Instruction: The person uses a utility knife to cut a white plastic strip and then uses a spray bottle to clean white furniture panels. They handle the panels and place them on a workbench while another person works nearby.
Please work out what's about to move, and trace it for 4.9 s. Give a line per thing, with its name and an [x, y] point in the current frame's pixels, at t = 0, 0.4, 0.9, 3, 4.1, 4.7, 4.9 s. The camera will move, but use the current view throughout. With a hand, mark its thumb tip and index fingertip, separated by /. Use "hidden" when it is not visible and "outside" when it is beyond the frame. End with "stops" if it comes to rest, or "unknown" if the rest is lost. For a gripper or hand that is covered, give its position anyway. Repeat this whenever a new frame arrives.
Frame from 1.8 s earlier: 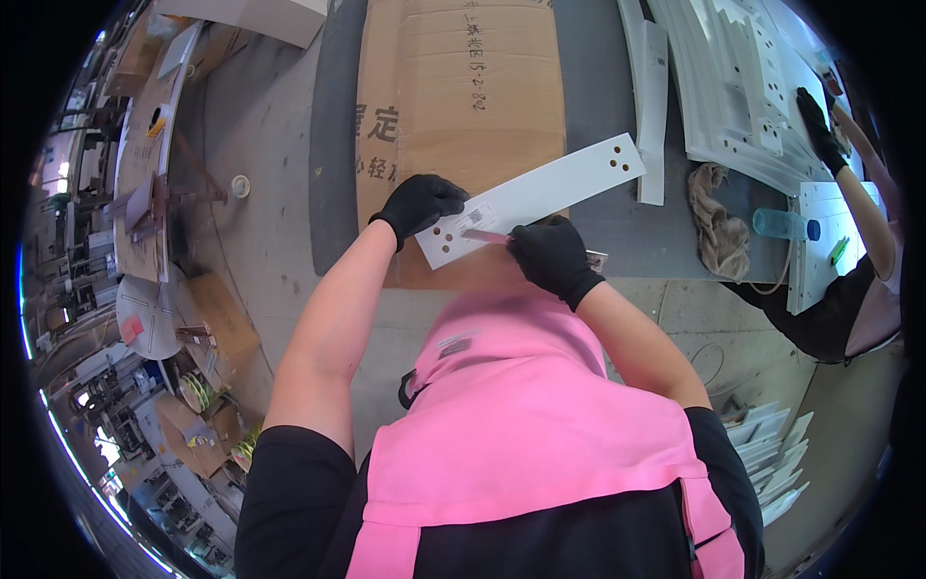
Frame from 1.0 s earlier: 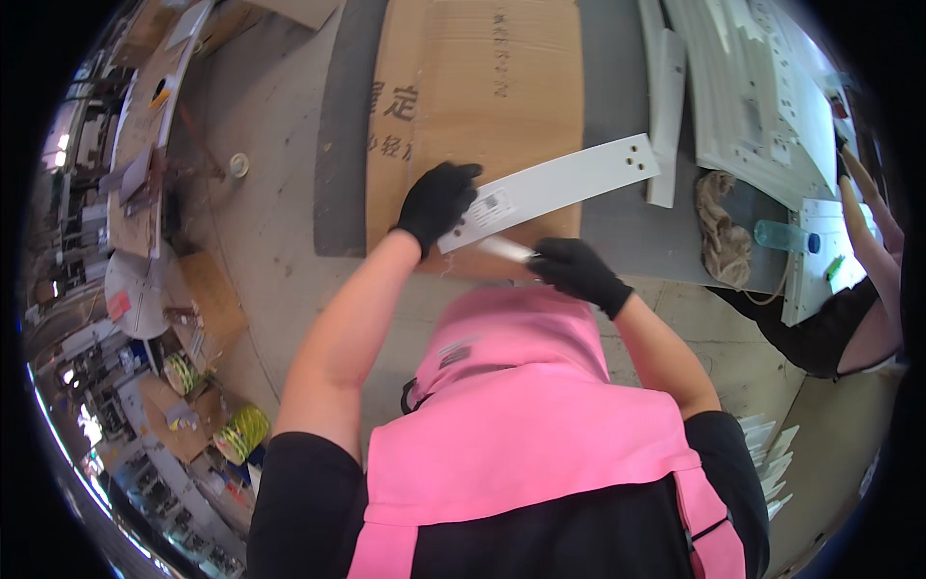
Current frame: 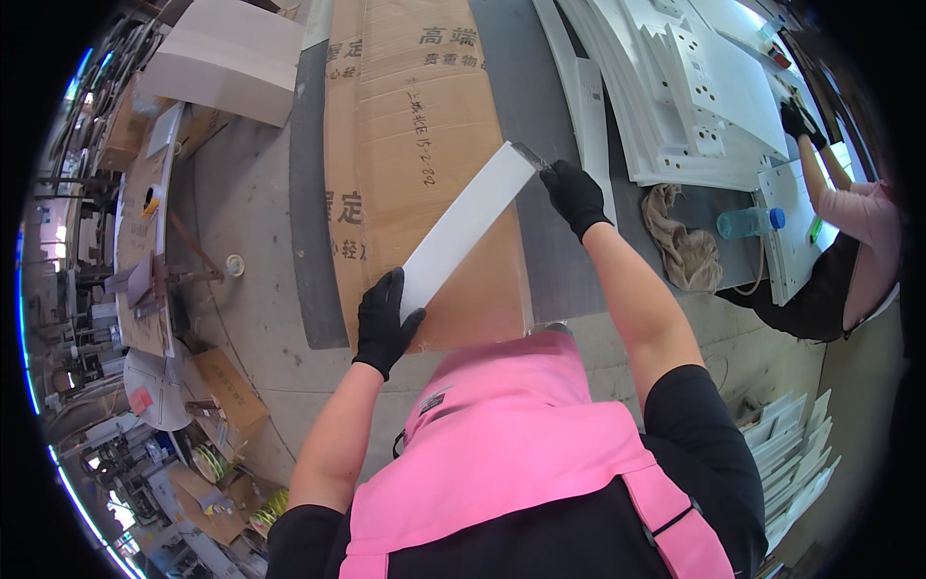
narrow white panel with drilled holes: [460, 229] [470, 227] [472, 223] [410, 268] [478, 241] [481, 237] [490, 232]
utility knife with wide blade: [546, 169] [525, 190] [477, 294] [519, 314] [491, 262] [493, 265] [469, 300]
left hand: [418, 312]/[396, 271] [429, 316]/[406, 269] [404, 285]/[398, 264] [444, 301]/[446, 245] [426, 328]/[415, 287] [409, 245]/[415, 237] [477, 241]/[482, 208]
right hand: [545, 175]/[552, 180] [518, 203]/[522, 208] [488, 284]/[495, 285] [528, 313]/[531, 313] [505, 259]/[507, 263] [495, 282]/[501, 286] [472, 315]/[480, 317]

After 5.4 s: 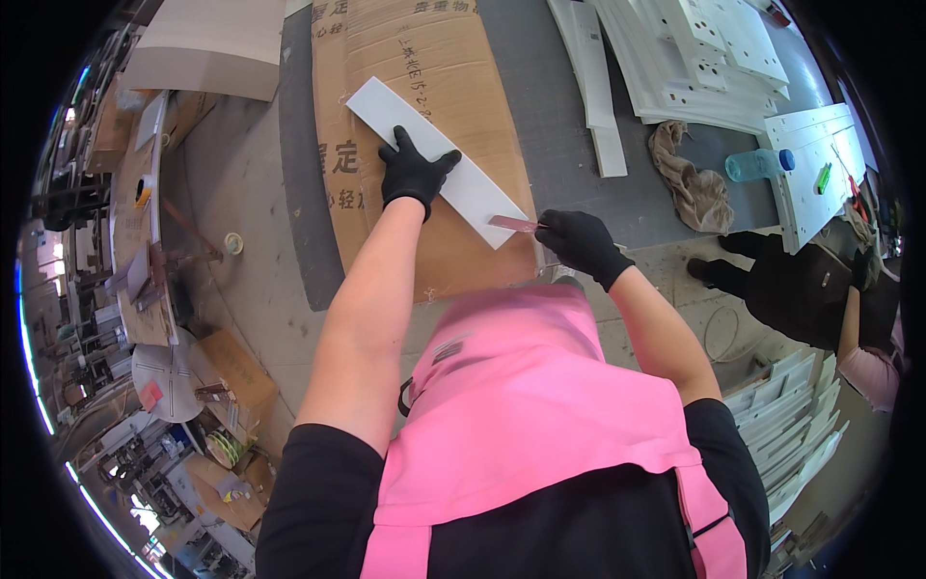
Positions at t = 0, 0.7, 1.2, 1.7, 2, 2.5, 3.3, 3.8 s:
narrow white panel with drilled holes: [440, 159] [440, 155] [438, 156] [416, 154] [482, 181] [652, 266] [662, 308] [653, 271]
utility knife with wide blade: [538, 227] [521, 246] [519, 247] [648, 262] [721, 262] [773, 251] [758, 327] [762, 292]
beige cloth rag: [692, 181] [692, 181] [692, 181] [692, 181] [692, 181] [692, 181] [649, 183] [668, 158]
left hand: [457, 156]/[393, 128] [447, 160]/[390, 127] [455, 156]/[394, 129] [441, 165]/[394, 136] [484, 220]/[483, 196] [615, 299]/[604, 269] [618, 169]/[614, 161] [696, 312]/[721, 260]
right hand: [540, 230]/[545, 229] [525, 248]/[534, 248] [522, 254]/[518, 256] [652, 275]/[651, 256] [705, 269]/[705, 257] [759, 261]/[750, 241] [746, 324]/[741, 333] [749, 290]/[744, 305]

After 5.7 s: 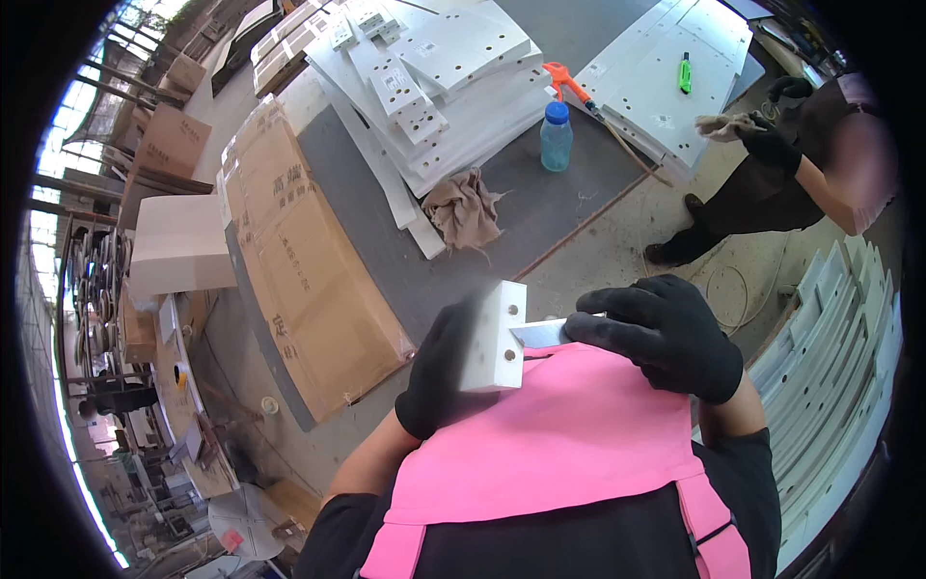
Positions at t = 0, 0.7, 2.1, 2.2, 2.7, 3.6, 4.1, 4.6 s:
narrow white panel with drilled holes: [493, 340] [507, 367] [506, 373] [513, 380] [511, 362] [508, 359] [516, 355] [524, 349]
utility knife with wide blade: [564, 331] [568, 319] [555, 350] [548, 359] [624, 289] [547, 300] [561, 298] [572, 290]
left hand: [488, 365]/[489, 295] [510, 379]/[491, 312] [509, 381]/[489, 315] [511, 380]/[494, 316] [511, 373]/[491, 310] [513, 363]/[505, 325] [515, 355]/[511, 326] [520, 348]/[517, 318]
right hand: [619, 336]/[564, 321] [618, 332]/[585, 314] [603, 357]/[558, 343] [602, 357]/[559, 341] [628, 317]/[612, 290] [562, 304]/[562, 312] [575, 300]/[581, 310] [582, 293]/[584, 301]

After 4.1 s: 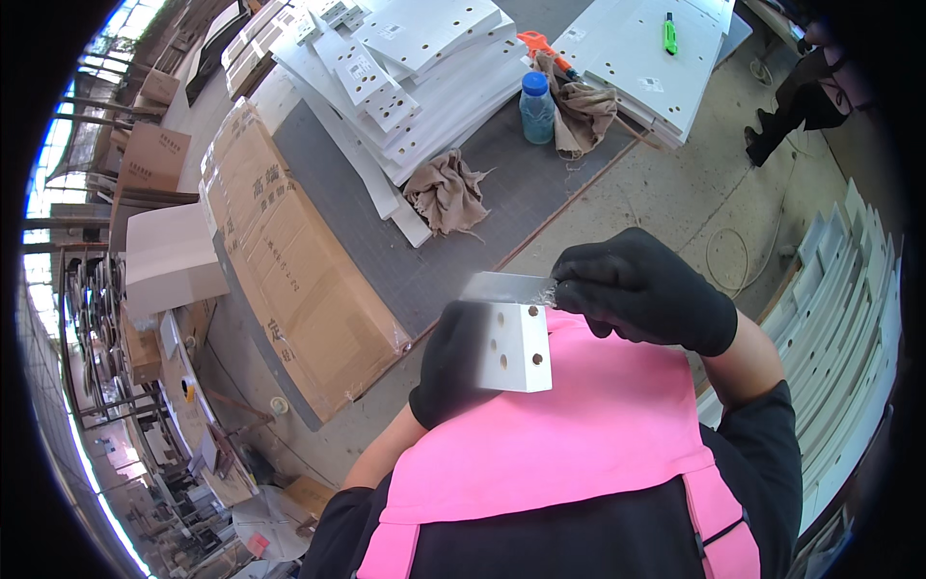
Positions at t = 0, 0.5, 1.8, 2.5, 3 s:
narrow white panel with drilled holes: [509, 347] [516, 342] [507, 322] [507, 295] [504, 302]
utility knife with wide blade: [548, 292] [560, 284] [542, 311] [556, 315] [542, 280]
left hand: [508, 346]/[501, 319] [513, 340]/[506, 310] [507, 328]/[504, 299] [506, 321]/[492, 261] [495, 322]/[490, 263]
right hand: [564, 295]/[572, 303] [570, 289]/[574, 294] [556, 312]/[559, 316] [575, 309]/[583, 324] [559, 282]/[564, 294]

